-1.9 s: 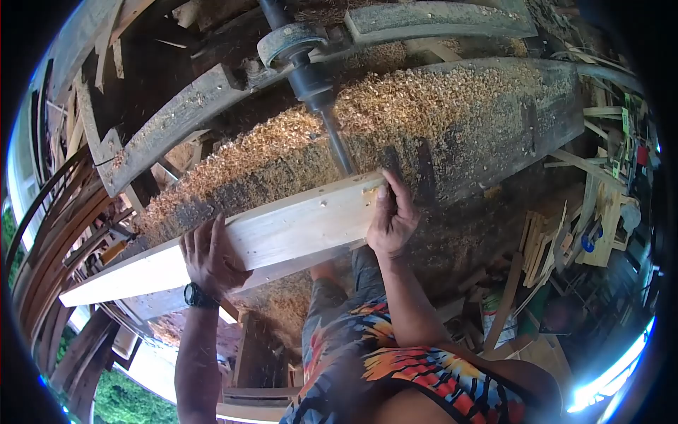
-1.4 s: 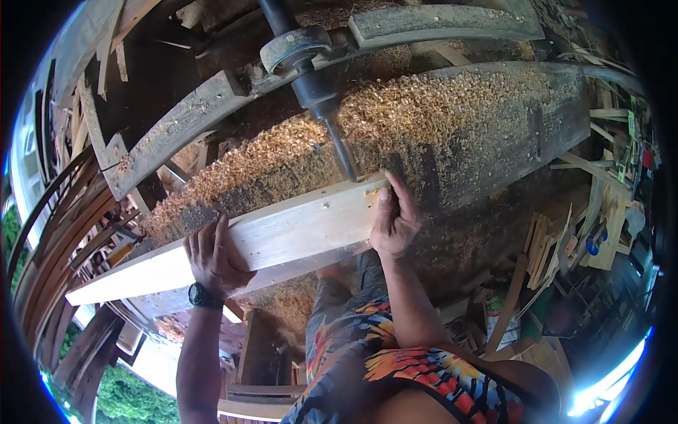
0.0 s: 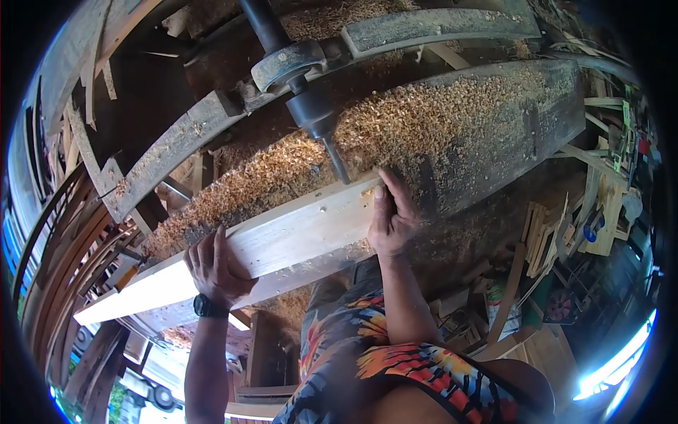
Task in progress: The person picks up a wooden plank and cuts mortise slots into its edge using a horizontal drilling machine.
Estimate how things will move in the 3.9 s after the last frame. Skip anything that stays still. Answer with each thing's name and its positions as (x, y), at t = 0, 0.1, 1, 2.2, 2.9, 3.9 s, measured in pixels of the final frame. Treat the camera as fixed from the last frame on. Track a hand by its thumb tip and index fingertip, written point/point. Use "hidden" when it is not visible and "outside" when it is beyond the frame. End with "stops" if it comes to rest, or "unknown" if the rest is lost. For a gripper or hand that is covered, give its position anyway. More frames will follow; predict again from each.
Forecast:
long pale wooden plank: (260, 245) (259, 243) (247, 229) (264, 256) (265, 251) (184, 279)
left hand: (248, 270)/(221, 225) (248, 268)/(220, 224) (239, 259)/(209, 213) (257, 273)/(232, 236) (255, 269)/(231, 230) (244, 268)/(216, 223)
right hand: (379, 187)/(381, 169) (379, 185)/(380, 167) (368, 163)/(369, 144) (389, 202)/(391, 183) (390, 197)/(391, 178) (390, 173)/(390, 154)

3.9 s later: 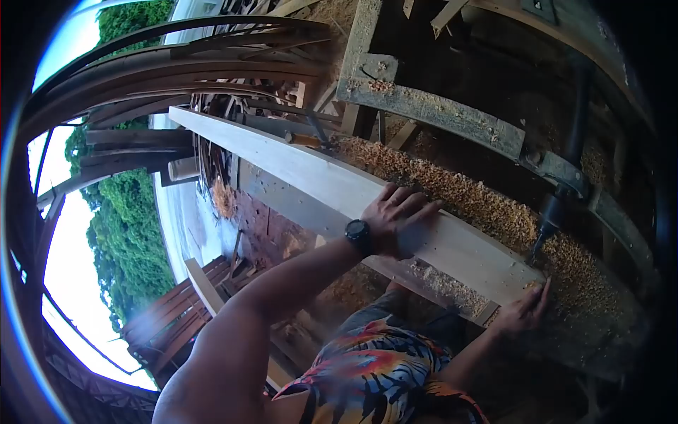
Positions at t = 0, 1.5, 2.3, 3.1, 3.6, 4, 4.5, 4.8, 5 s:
long pale wooden plank: (355, 197) (353, 211) (430, 260) (433, 257) (433, 255) (433, 252) (389, 229) (427, 236) (437, 238)
left hand: (409, 242)/(439, 200) (322, 210)/(322, 167) (317, 210)/(328, 175) (361, 233)/(381, 194) (363, 232)/(385, 195) (362, 233)/(385, 195) (364, 237)/(387, 193) (369, 228)/(386, 187) (370, 226)/(391, 185)
right hand: (541, 288)/(549, 277) (532, 305)/(541, 296) (531, 311)/(541, 304) (527, 304)/(540, 298) (531, 304)/(542, 297) (532, 301)/(543, 294) (539, 300)/(549, 293) (541, 292)/(552, 284) (547, 286)/(557, 278)

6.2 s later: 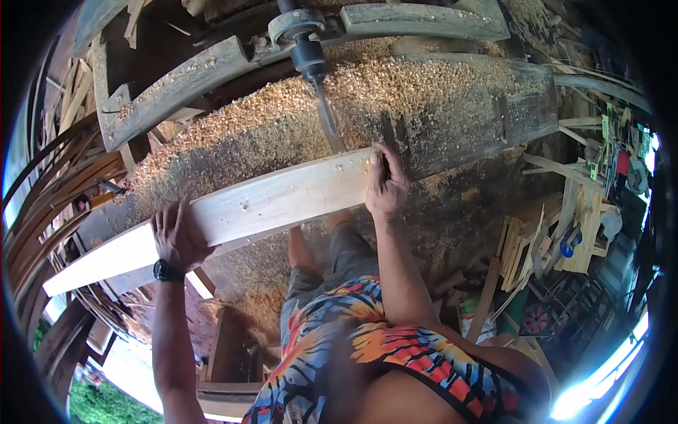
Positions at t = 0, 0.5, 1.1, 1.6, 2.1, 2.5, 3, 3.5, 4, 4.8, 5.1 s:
long pale wooden plank: (242, 209) (240, 194) (242, 189) (241, 185) (241, 179) (240, 170) (238, 157) (233, 158) (239, 179) (245, 190) (245, 188)
right hand: (376, 155)/(377, 144) (372, 140)/(374, 131) (372, 138)/(375, 128) (373, 133)/(376, 124) (369, 126)/(372, 114) (364, 117)/(370, 105) (358, 104)/(365, 91) (356, 95)/(361, 82) (363, 114)/(368, 102) (374, 143)/(378, 132) (373, 139)/(377, 127)

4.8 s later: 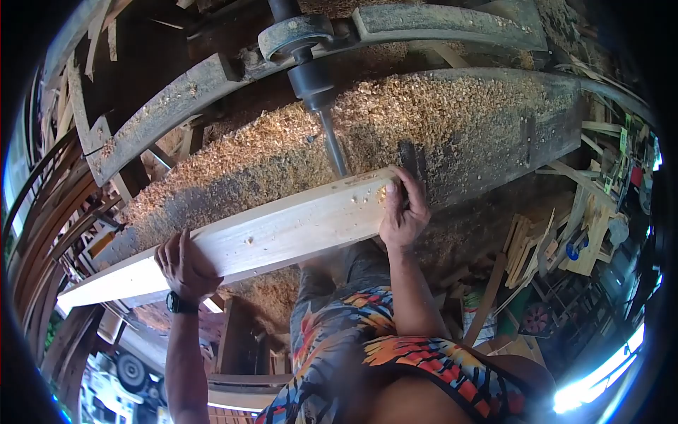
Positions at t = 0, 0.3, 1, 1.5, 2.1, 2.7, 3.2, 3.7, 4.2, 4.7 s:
long pale wooden plank: (249, 237) (248, 235) (248, 232) (249, 230) (240, 222) (240, 209) (233, 205) (252, 237) stops
left hand: (210, 269)/(188, 229) (210, 267)/(187, 227) (211, 266)/(185, 224) (211, 263)/(185, 222) (208, 257)/(180, 217) (204, 253)/(174, 211) (201, 249)/(170, 206) (213, 264)/(186, 226) stops
right hand: (391, 183)/(395, 168) (390, 179)/(396, 164) (393, 172)/(396, 158) (392, 170)/(395, 156) (389, 159)/(393, 143) (385, 142)/(388, 126) (379, 129)/(384, 110) (392, 176)/(396, 159) (393, 182)/(398, 165) (393, 175)/(398, 158)

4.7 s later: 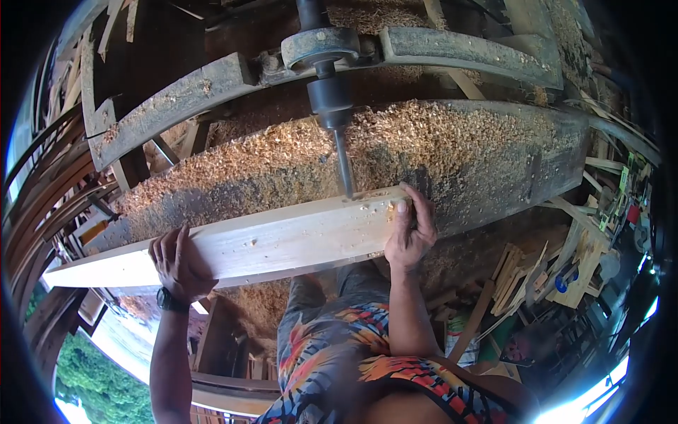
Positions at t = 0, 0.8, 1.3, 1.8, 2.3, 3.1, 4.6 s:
long pale wooden plank: (251, 243) (248, 236) (250, 213) (257, 226) (250, 230) (240, 233) (245, 210)
left hand: (208, 266)/(185, 225) (206, 261)/(183, 219) (203, 252)/(179, 205) (203, 259)/(184, 216) (198, 259)/(183, 218) (201, 259)/(183, 219) (195, 248)/(176, 203)
right hand: (398, 201)/(406, 185) (400, 191)/(406, 175) (400, 161)/(406, 144) (401, 184)/(408, 166) (397, 189)/(405, 170) (399, 190)/(404, 173) (397, 158)/(402, 140)

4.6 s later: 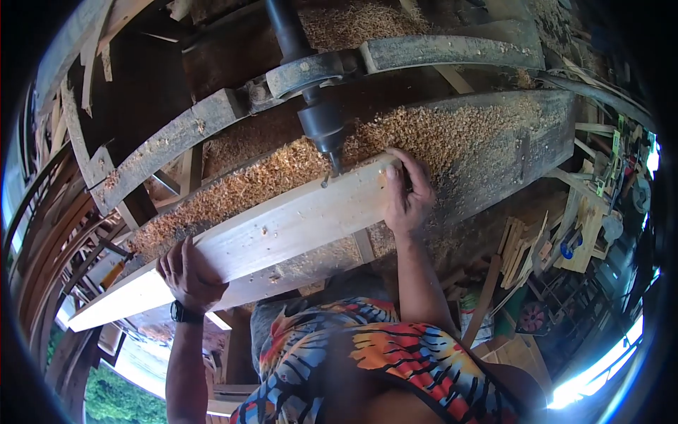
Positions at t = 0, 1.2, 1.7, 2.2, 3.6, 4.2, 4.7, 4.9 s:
long pale wooden plank: (257, 235) (260, 250) (259, 250) (254, 234) (251, 239) (253, 247) (259, 260) (255, 260)
left hand: (214, 273)/(190, 237) (223, 280)/(199, 246) (223, 278)/(199, 247) (215, 275)/(188, 241) (209, 277)/(181, 243) (209, 281)/(184, 247) (213, 287)/(192, 254) (211, 288)/(191, 255)
right hand: (390, 168)/(393, 150) (398, 188)/(400, 171) (401, 192)/(403, 174) (389, 174)/(393, 154) (380, 178)/(384, 159) (381, 189)/(385, 170) (384, 208)/(389, 189) (383, 207)/(387, 187)

